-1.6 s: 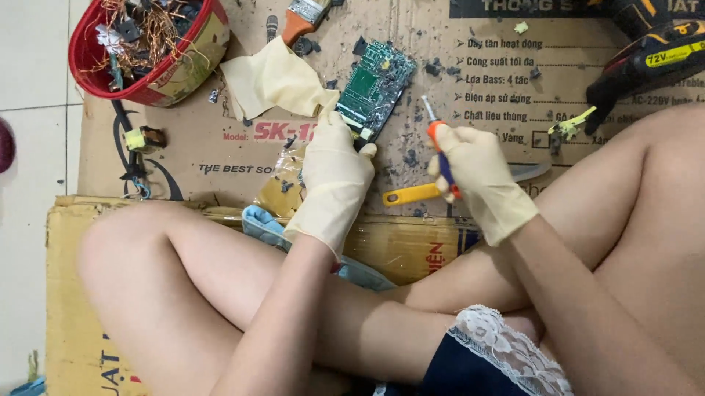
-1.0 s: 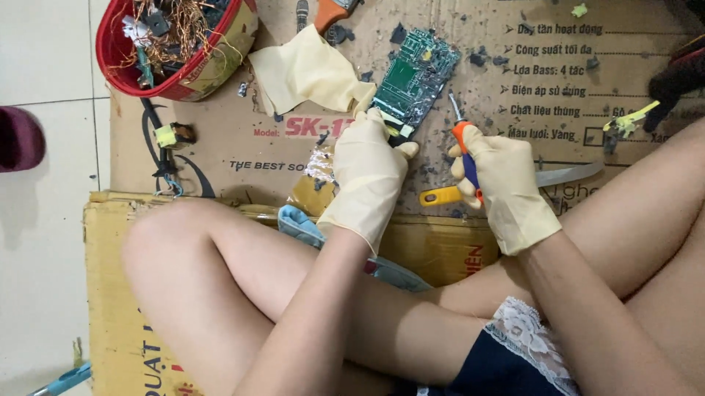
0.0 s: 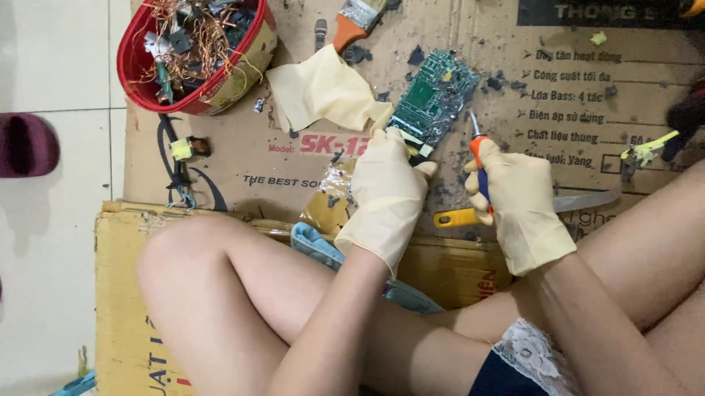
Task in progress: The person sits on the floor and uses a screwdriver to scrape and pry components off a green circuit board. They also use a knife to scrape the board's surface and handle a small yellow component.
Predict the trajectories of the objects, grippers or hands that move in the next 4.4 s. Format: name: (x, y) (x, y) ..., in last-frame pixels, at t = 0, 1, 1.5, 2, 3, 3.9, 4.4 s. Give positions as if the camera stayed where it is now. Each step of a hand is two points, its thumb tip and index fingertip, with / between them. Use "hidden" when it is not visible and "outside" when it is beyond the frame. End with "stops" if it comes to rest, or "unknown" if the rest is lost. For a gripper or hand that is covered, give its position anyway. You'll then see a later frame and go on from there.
green circuit board: (423, 117) (421, 115) (427, 113) (426, 113) (428, 115) (435, 137) (441, 136)
orange and blue screwdriver: (481, 157) (460, 145) (471, 142) (480, 135) (526, 110) (543, 104) (531, 145)
left hand: (433, 167)/(399, 141) (430, 165)/(395, 138) (438, 163)/(401, 134) (438, 162)/(400, 134) (433, 167)/(397, 143) (420, 185)/(402, 156) (464, 171)/(405, 97)
right hand: (481, 138)/(470, 168) (469, 119)/(454, 144) (475, 120)/(462, 149) (476, 120)/(469, 149) (514, 103)/(508, 118) (516, 114)/(512, 123) (526, 144)/(526, 127)

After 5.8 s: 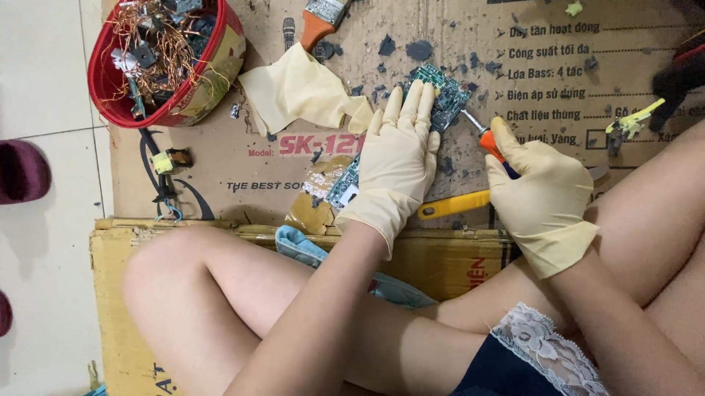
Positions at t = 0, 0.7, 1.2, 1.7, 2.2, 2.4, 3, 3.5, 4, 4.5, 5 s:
orange and blue screwdriver: (495, 147) (498, 135) (489, 148) (486, 146) (493, 142) (489, 133) (503, 120) (467, 153) (471, 156) (496, 144) (488, 150)
left hand: (427, 135)/(427, 84) (430, 138)/(429, 83) (430, 137)/(426, 85) (430, 139)/(426, 85) (430, 137)/(425, 85) (432, 137)/(428, 84) (436, 132)/(375, 49) (387, 186)/(362, 160) (390, 187)/(360, 161) (398, 191)/(366, 162) (403, 188)/(367, 152)
right hand: (488, 157)/(494, 119) (486, 147)/(494, 110) (484, 162)/(491, 123) (476, 157)/(485, 121) (481, 149)/(495, 122) (471, 151)/(481, 117) (491, 128)/(495, 118) (455, 155)/(468, 159) (464, 159)/(475, 159) (487, 154)/(495, 132) (480, 158)/(494, 136)

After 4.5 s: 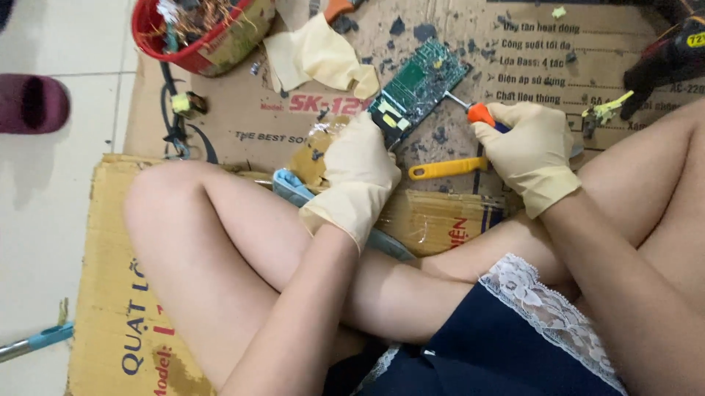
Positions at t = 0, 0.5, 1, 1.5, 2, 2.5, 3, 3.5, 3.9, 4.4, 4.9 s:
orange and blue screwdriver: (483, 118) (476, 125) (473, 127) (476, 131) (470, 129) (470, 129) (446, 110) (467, 127) (462, 130) (449, 140) (501, 117)
left hand: (393, 156)/(367, 125) (398, 155)/(369, 118) (384, 157)/(368, 123) (384, 156)/(367, 124) (386, 157)/(368, 122) (386, 156)/(367, 120) (385, 155)/(364, 117) (384, 157)/(356, 110) (383, 158)/(355, 109) (393, 154)/(363, 120) (409, 137)/(371, 114)
right hand: (475, 125)/(483, 108) (469, 130)/(482, 115) (464, 132)/(471, 121) (467, 134)/(476, 128) (462, 131)/(470, 126) (459, 132)/(469, 132) (443, 118)/(451, 139) (457, 131)/(467, 131) (453, 130)/(463, 127) (442, 144)/(456, 139) (492, 119)/(486, 136)

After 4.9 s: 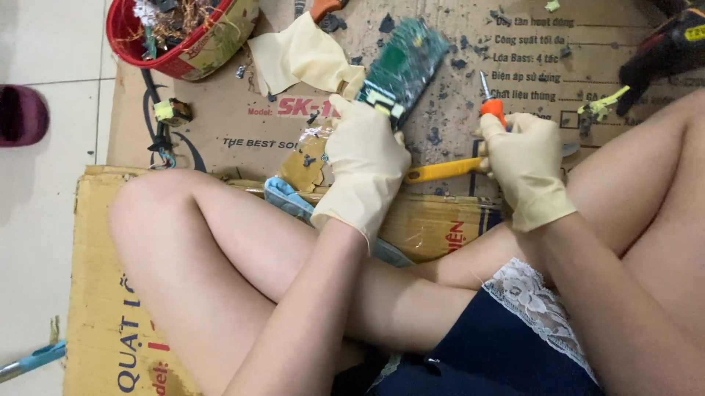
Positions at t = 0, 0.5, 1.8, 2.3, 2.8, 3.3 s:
orange and blue screwdriver: (493, 113) (441, 132) (425, 128) (419, 126) (431, 119) (422, 127)
left hand: (400, 137)/(361, 114) (389, 89)/(358, 98) (379, 94)/(363, 110) stops
right hand: (484, 115)/(479, 133) (437, 132)/(446, 113) (420, 130)/(428, 112) (413, 134)/(421, 120) (422, 126)/(429, 114) (416, 131)/(424, 112)

